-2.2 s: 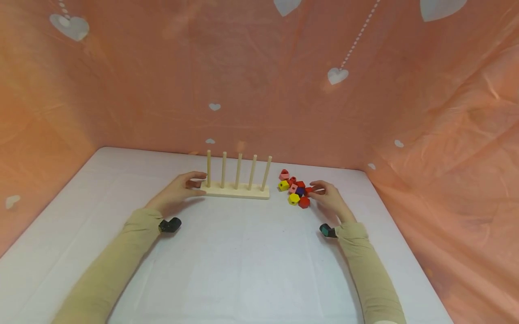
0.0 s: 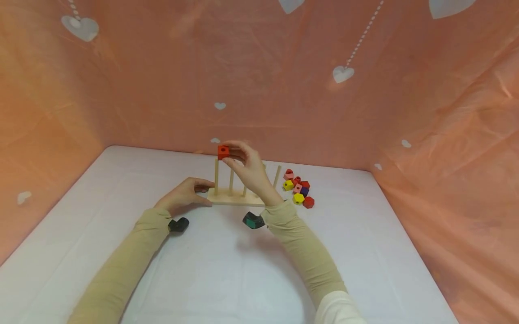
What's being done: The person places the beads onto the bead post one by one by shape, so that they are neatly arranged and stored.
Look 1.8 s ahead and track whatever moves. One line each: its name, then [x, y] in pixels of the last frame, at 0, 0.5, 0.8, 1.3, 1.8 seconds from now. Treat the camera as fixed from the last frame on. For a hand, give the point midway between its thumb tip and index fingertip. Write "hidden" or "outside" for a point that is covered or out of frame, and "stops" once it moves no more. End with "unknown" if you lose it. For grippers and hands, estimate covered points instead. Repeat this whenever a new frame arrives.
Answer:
red wooden bead: [223, 152] [218, 157] [217, 167] [215, 187] [215, 192]
right hand: [220, 152] [214, 158] [216, 166] [216, 186] [219, 189]

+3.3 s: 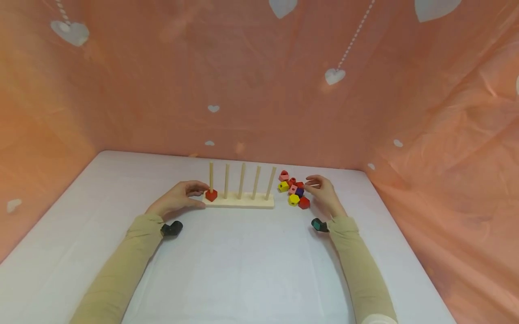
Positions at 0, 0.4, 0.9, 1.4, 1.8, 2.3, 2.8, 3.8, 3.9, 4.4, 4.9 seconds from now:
red wooden bead: [300, 185] [301, 185] [304, 186] [309, 183] [300, 166] [276, 148] [242, 145] [211, 159] [211, 158] [211, 167] [211, 183]
right hand: [301, 183] [297, 183] [300, 184] [304, 183] [298, 164] [275, 149] [241, 146] [209, 159] [209, 159] [210, 168] [209, 183]

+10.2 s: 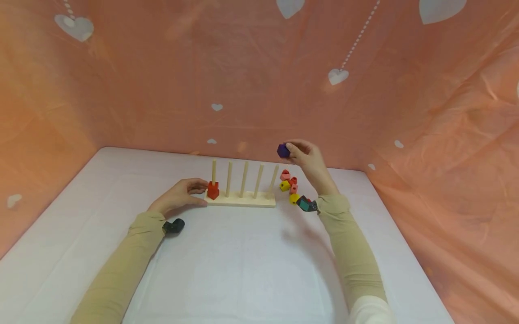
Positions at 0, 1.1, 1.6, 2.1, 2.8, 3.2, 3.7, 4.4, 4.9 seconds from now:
purple wooden bead: [283, 151] [230, 149] [221, 150] [217, 154] [214, 161] [213, 171] [214, 183] stops
right hand: [283, 144] [227, 144] [218, 144] [212, 146] [208, 157] [209, 165] [213, 159] [270, 141] [302, 172]

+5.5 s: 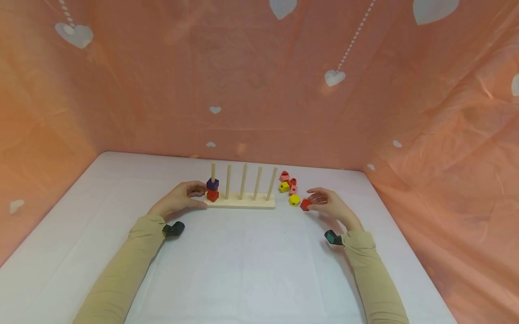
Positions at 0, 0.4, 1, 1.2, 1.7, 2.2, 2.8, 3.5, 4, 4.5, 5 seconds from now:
red hexagonal wooden bead: [306, 205] [306, 204] [309, 206] [310, 202] [301, 178] [273, 158] [229, 159] [228, 169] [227, 186] [227, 195] [227, 195]
right hand: [304, 200] [302, 205] [302, 207] [304, 203] [296, 178] [266, 159] [223, 158] [224, 168] [225, 186] [229, 191] [242, 194]

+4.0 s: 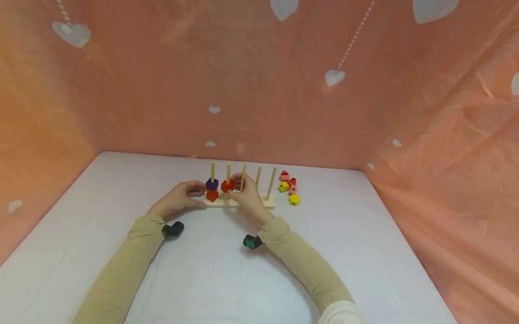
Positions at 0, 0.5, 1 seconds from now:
right hand: [225, 186] [229, 191] [242, 194]

